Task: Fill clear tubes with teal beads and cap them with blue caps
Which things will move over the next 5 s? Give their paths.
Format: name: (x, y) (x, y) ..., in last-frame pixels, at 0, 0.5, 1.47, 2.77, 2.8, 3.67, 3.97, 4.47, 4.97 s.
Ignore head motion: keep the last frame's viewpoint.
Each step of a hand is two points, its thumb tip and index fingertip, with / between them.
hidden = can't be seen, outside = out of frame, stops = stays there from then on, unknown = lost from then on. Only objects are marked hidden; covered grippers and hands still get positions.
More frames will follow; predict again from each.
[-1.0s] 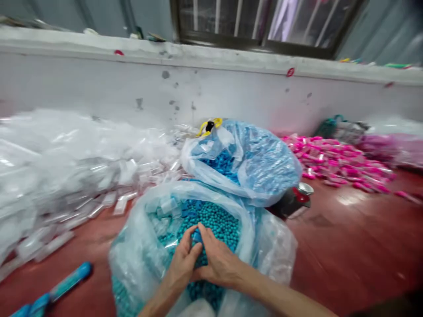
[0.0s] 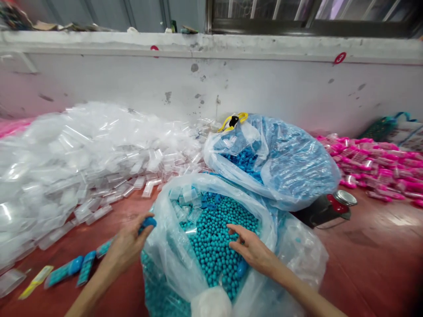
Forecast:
clear bead tube with blue cap: (145, 226) (107, 264) stops
blue cap: hidden hidden (240, 223) (222, 229) (223, 229) (218, 221) (213, 226) (214, 220) (213, 228)
left hand: (156, 226)/(157, 218) (187, 234)/(191, 228) unknown
right hand: (231, 243)/(224, 227) (247, 251)/(242, 247) (246, 228)/(233, 223) (227, 226)/(227, 231) (226, 226)/(228, 230) (227, 221)/(221, 218) (222, 227)/(213, 228) (222, 225)/(213, 226) (221, 230)/(214, 237)

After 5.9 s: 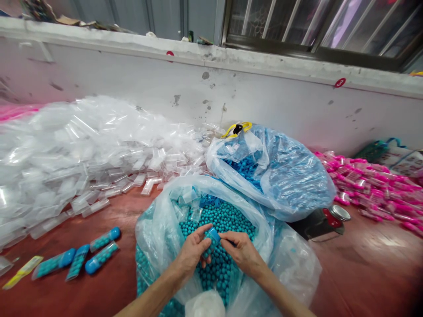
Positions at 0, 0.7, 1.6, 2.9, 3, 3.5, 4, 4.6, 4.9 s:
clear bead tube: (209, 244) (211, 245) (215, 248) hidden hidden (120, 259) stops
blue cap: (213, 236) (215, 235) (215, 237) hidden hidden (131, 252) stops
left hand: (215, 238)/(212, 226) (217, 238)/(215, 230) (218, 238)/(220, 234) (198, 210)/(202, 213) (202, 215)/(204, 218) (225, 224)/(220, 229) (226, 223)/(223, 225) (208, 227)/(212, 225) (213, 228)/(218, 221)
right hand: (222, 239)/(216, 248) (224, 237)/(218, 229) (205, 261)/(213, 229) (234, 224)/(229, 225) (238, 219)/(233, 216) (233, 221)/(231, 214) (233, 216)/(231, 216) (231, 218)/(229, 218) (232, 218)/(229, 219)

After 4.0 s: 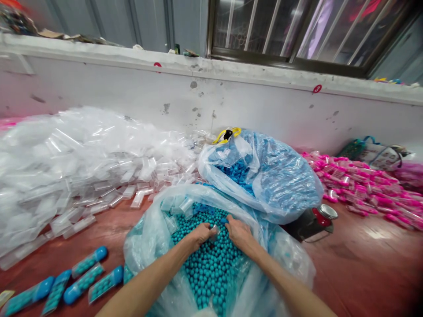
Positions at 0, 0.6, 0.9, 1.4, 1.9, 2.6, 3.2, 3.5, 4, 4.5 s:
clear bead tube: (213, 231) hidden hidden hidden hidden (207, 231) (210, 233) (209, 234) (210, 237) (211, 248)
blue cap: hidden (222, 223) (221, 223) hidden hidden (224, 222) (219, 219) (215, 227) (213, 228) (214, 241)
left hand: (220, 232)/(217, 234) (202, 238)/(206, 235) (207, 239)/(212, 231) (207, 240)/(205, 234) (216, 235)/(218, 231) (216, 233)/(213, 229) (216, 230)/(214, 229) (216, 230)/(214, 229) (214, 228)/(213, 221) (215, 239)/(214, 237)
right hand: (228, 224)/(226, 223) (225, 226)/(223, 226) (226, 226)/(223, 227) (227, 226)/(225, 219) (227, 224)/(225, 227) (230, 228)/(225, 220) (223, 225)/(216, 224) (220, 229)/(214, 230) (219, 230)/(213, 236) (221, 240)/(215, 228)

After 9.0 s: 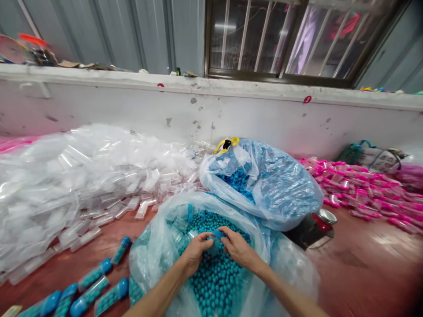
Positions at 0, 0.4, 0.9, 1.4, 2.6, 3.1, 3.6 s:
clear bead tube: (210, 245) (208, 243) (214, 245) (212, 243) hidden hidden (210, 256)
blue cap: (218, 234) (221, 235) (219, 235) (215, 235) (211, 235) (212, 241) (213, 249)
left hand: (216, 240)/(215, 237) (215, 244)/(212, 246) (218, 234)/(215, 240) (213, 243)/(219, 239) (214, 240)/(214, 231) (205, 210)/(210, 209) (218, 256)/(217, 245)

